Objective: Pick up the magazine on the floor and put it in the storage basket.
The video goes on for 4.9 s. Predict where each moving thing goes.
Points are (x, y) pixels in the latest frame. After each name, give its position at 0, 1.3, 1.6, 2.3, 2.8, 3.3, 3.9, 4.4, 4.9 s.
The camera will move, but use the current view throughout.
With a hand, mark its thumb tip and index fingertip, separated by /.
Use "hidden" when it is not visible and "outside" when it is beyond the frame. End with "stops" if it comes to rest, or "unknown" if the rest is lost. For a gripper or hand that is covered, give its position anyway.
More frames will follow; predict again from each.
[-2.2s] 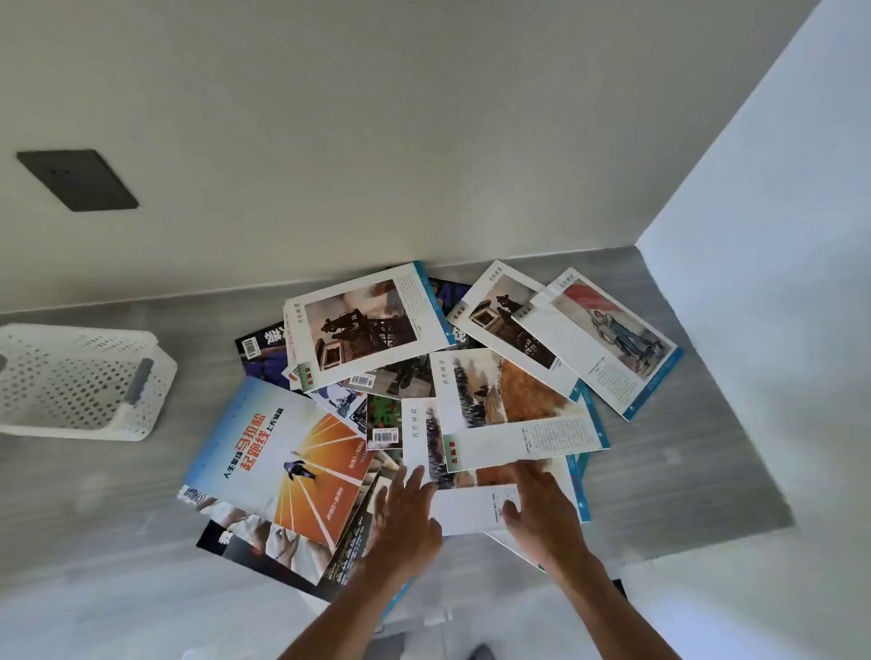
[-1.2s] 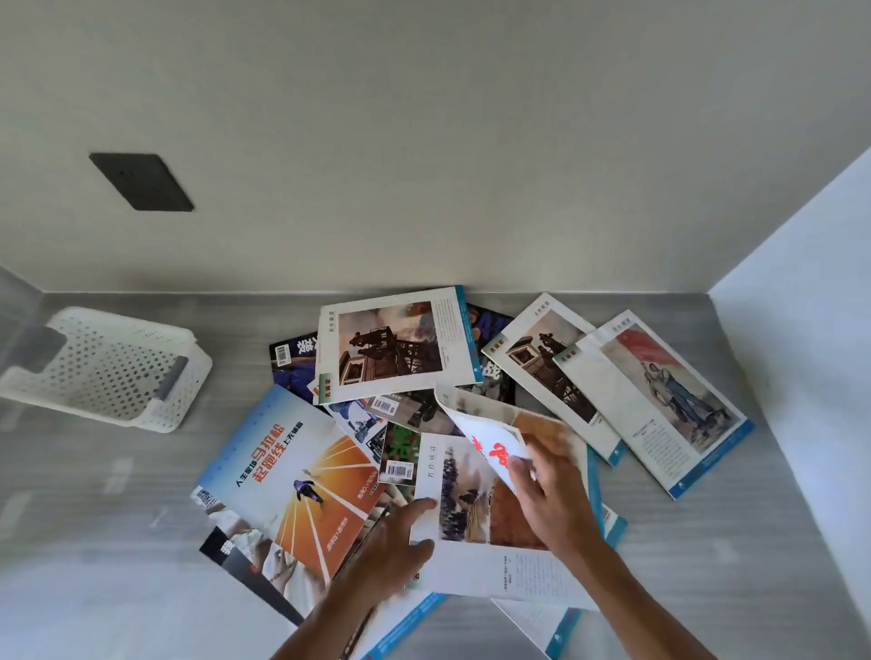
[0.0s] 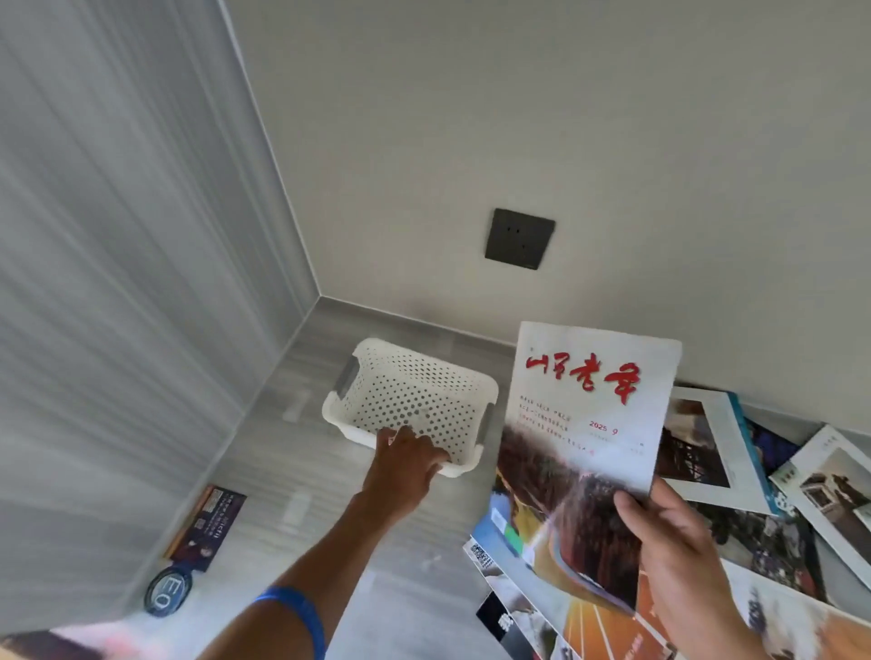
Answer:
white perforated plastic basket: (412, 404) (410, 439) stops
white magazine with autumn forest cover: (582, 463) (417, 377) (421, 381) (426, 379) (426, 379) (426, 379) (426, 379) hidden hidden
white magazine with autumn forest cover: (796, 626) (796, 626) (796, 626) outside outside (666, 534) (436, 330) (420, 376) (420, 376)
small magazine with peach field cover and blue-orange back: (572, 606) (572, 606) (572, 606) (572, 606) (572, 606) (572, 606) (572, 606) (572, 606) (553, 577)
left hand: (433, 459)/(439, 455) (358, 376)/(363, 366) (365, 391)/(360, 361) outside outside (586, 553)/(591, 506) (356, 371)/(355, 355) (370, 418)/(367, 392) (479, 605)/(493, 578)
right hand: (613, 499)/(605, 458) (477, 387)/(467, 368) (491, 401)/(499, 380) outside outside (753, 593)/(749, 547) (505, 360)/(496, 337) (502, 443)/(498, 414) outside/(574, 643)

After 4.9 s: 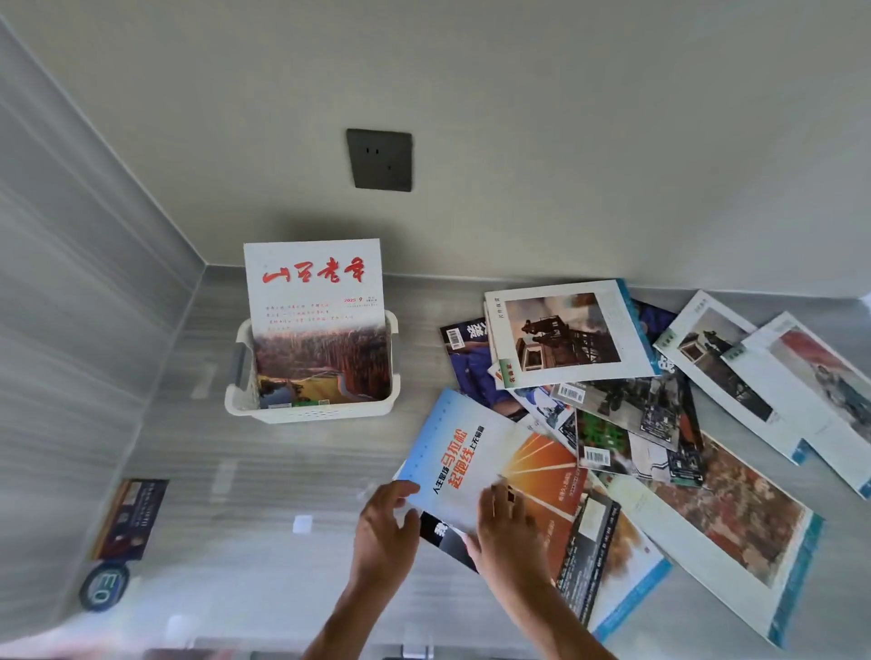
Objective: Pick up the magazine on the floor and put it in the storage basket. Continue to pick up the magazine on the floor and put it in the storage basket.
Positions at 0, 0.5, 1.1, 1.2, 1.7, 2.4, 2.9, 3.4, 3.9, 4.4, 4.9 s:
small magazine with peach field cover and blue-orange back: (490, 476) (503, 476) (538, 515) (517, 488) (459, 450) (316, 317) (322, 332) (322, 332) (322, 332) (322, 332) hidden
magazine with woman surrounded by hands on cover: (460, 516) (460, 516) (460, 516) (460, 516) (460, 516) (460, 516) (497, 484) (510, 504) (504, 456) (530, 491) (362, 331)
left hand: (406, 513)/(415, 488) (384, 493)/(396, 498) (505, 541)/(491, 501) (476, 508)/(468, 475) (399, 470)/(411, 453) (256, 335)/(263, 333) (403, 517)/(415, 496) (395, 515)/(407, 495) (471, 493)/(476, 471) (455, 506)/(474, 498) (291, 359)/(287, 343)
right hand: (478, 570)/(500, 521) (594, 472)/(585, 462) (582, 532)/(574, 496) (574, 509)/(563, 474) (528, 455)/(515, 455) (379, 324)/(363, 313) (456, 593)/(489, 509) (518, 565)/(515, 559) (591, 476)/(580, 478) (582, 506)/(588, 524) (428, 348)/(431, 338)

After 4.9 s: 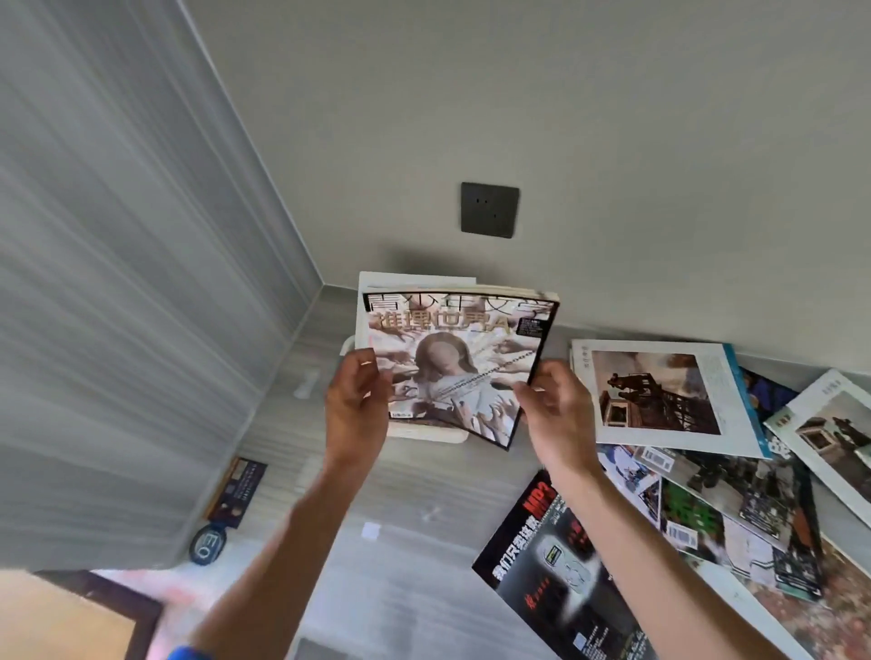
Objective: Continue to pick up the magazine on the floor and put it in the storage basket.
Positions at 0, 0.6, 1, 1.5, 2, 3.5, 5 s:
magazine with woman surrounded by hands on cover: (452, 362) (401, 357) (411, 357) (411, 357) (411, 357) hidden hidden
magazine with woman in blue on cover and black back: (565, 572) (565, 572) (578, 591) (608, 530) (563, 508) (404, 354) (412, 382)
white magazine with autumn forest cover: outside outside outside outside outside outside (549, 574)
left hand: (388, 378)/(388, 363) (381, 389)/(379, 369) (490, 592)/(498, 565) (593, 596)/(577, 540) (535, 544)/(542, 546) (363, 373)/(371, 360) (541, 574)/(540, 580)
right hand: (512, 387)/(516, 378) (482, 408)/(480, 382) (604, 598)/(633, 548) (609, 555)/(623, 541) (610, 544)/(615, 488) (443, 385)/(447, 364) (558, 631)/(539, 605)

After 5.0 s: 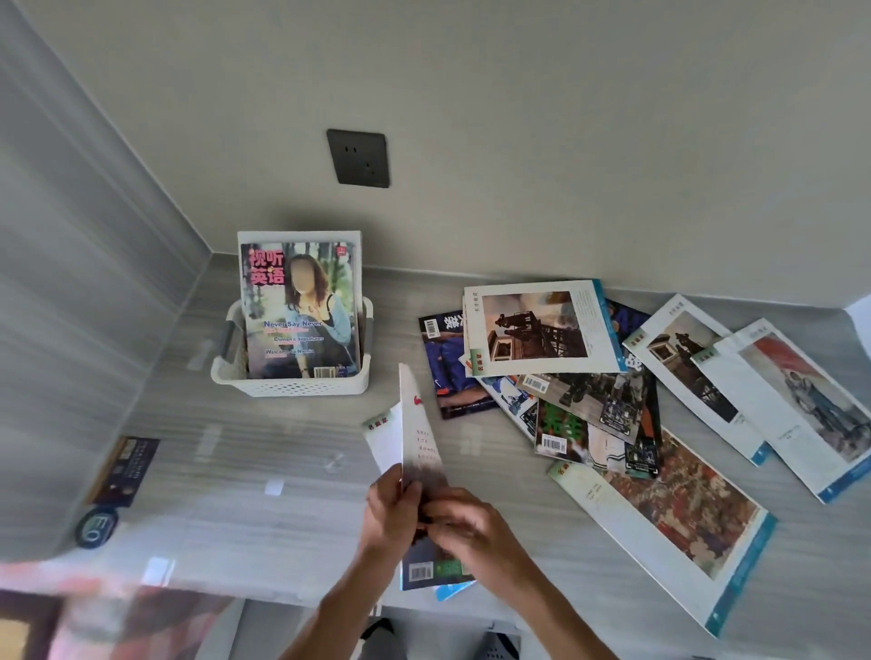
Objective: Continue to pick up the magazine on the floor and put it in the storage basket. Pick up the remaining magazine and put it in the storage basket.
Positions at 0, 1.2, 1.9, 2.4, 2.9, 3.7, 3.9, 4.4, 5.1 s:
white magazine with autumn forest cover: (419, 483) (255, 257) (291, 303) stops
white magazine with pink landscape cover: (674, 517) (674, 517) (674, 517) (674, 517) (674, 517) (498, 547) (470, 538) (427, 387) (395, 387)
left hand: (424, 489)/(423, 495) (186, 269)/(185, 260) (227, 303)/(234, 295) (365, 404)/(371, 375) (492, 495)/(506, 470) (433, 541)/(433, 504) (430, 507)/(422, 484) (380, 402)/(389, 389) (294, 410)/(304, 393)
right hand: (432, 530)/(415, 512) (337, 274)/(324, 261) (366, 303)/(355, 296) (460, 438)/(453, 421) (561, 568)/(612, 529) (543, 534)/(570, 511) (500, 507)/(510, 506) (457, 428)/(482, 383) (405, 418)/(401, 392)

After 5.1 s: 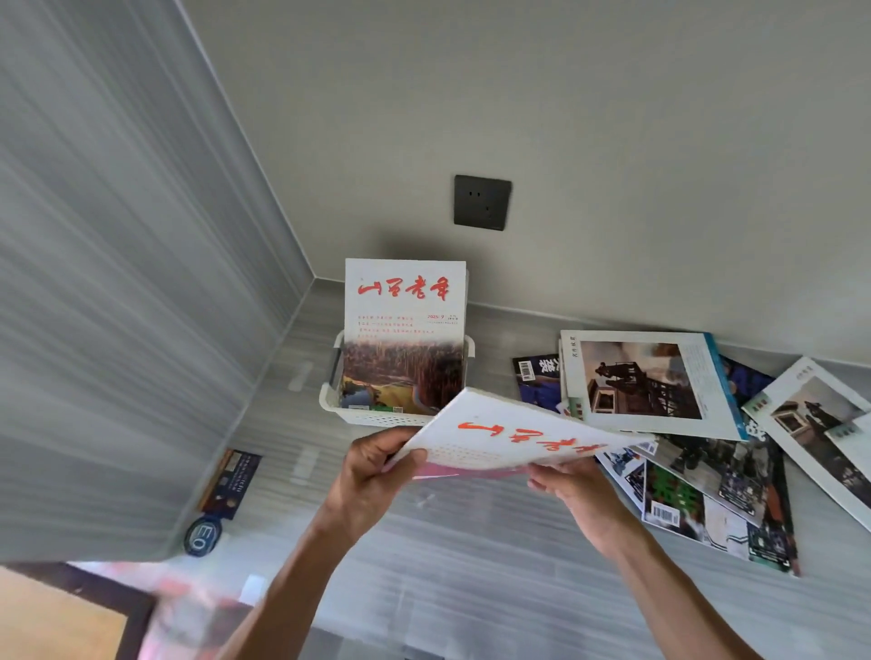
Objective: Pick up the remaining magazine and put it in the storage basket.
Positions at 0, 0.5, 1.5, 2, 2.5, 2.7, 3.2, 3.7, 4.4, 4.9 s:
white magazine with pink landscape cover: (510, 438) (421, 360) (400, 336) stops
white magazine with green landscape cover: (646, 381) (646, 381) (646, 381) (646, 381) (646, 380) (645, 382) (622, 434) (582, 469) (564, 444) (474, 409)
left hand: (418, 455)/(432, 440) (344, 379)/(352, 365) (344, 327)/(354, 321) (388, 378)/(396, 359) (491, 546)/(489, 464) (480, 546)/(488, 463) (478, 508)/(483, 478) (523, 466)/(517, 431) (497, 443)/(511, 422) (391, 412)/(401, 400)
right hand: (520, 472)/(516, 444) (489, 384)/(479, 367) (462, 344)/(449, 332) (510, 418)/(504, 399) (606, 447)/(612, 386) (605, 447)/(609, 395) (586, 486)/(580, 466) (668, 455)/(660, 437) (665, 460)/(664, 438) (551, 407)/(541, 396)

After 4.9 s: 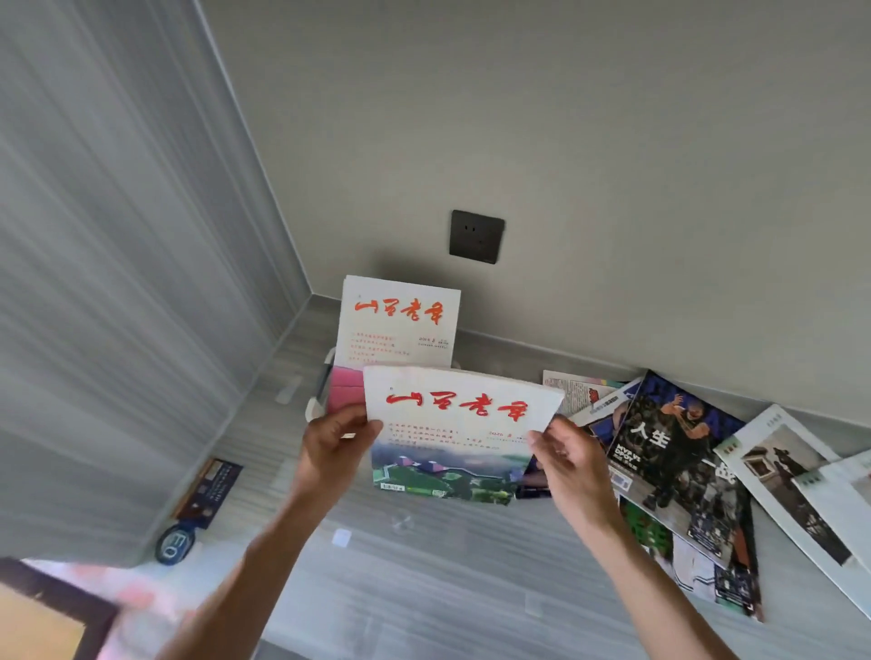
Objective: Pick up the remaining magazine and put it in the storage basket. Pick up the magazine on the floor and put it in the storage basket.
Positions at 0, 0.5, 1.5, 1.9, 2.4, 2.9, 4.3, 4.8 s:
white magazine with green landscape cover: (456, 433) (394, 343) (386, 362) stops
white magazine with purple landscape cover: (837, 504) (837, 504) (837, 504) (837, 504) (837, 504) (815, 565) (604, 571) (512, 483)
left hand: (375, 430)/(385, 419) (323, 328)/(330, 326) (492, 488)/(507, 456) (581, 538)/(591, 505) (681, 555)/(689, 500) (682, 567)/(692, 515) (621, 551)/(621, 546) (457, 483)/(457, 487)
right hand: (528, 436)/(518, 425) (452, 334)/(442, 330) (592, 497)/(596, 471) (649, 596)/(672, 539) (809, 563)/(856, 537) (784, 620)/(819, 596) (643, 584)/(613, 570) (560, 506)/(559, 491)

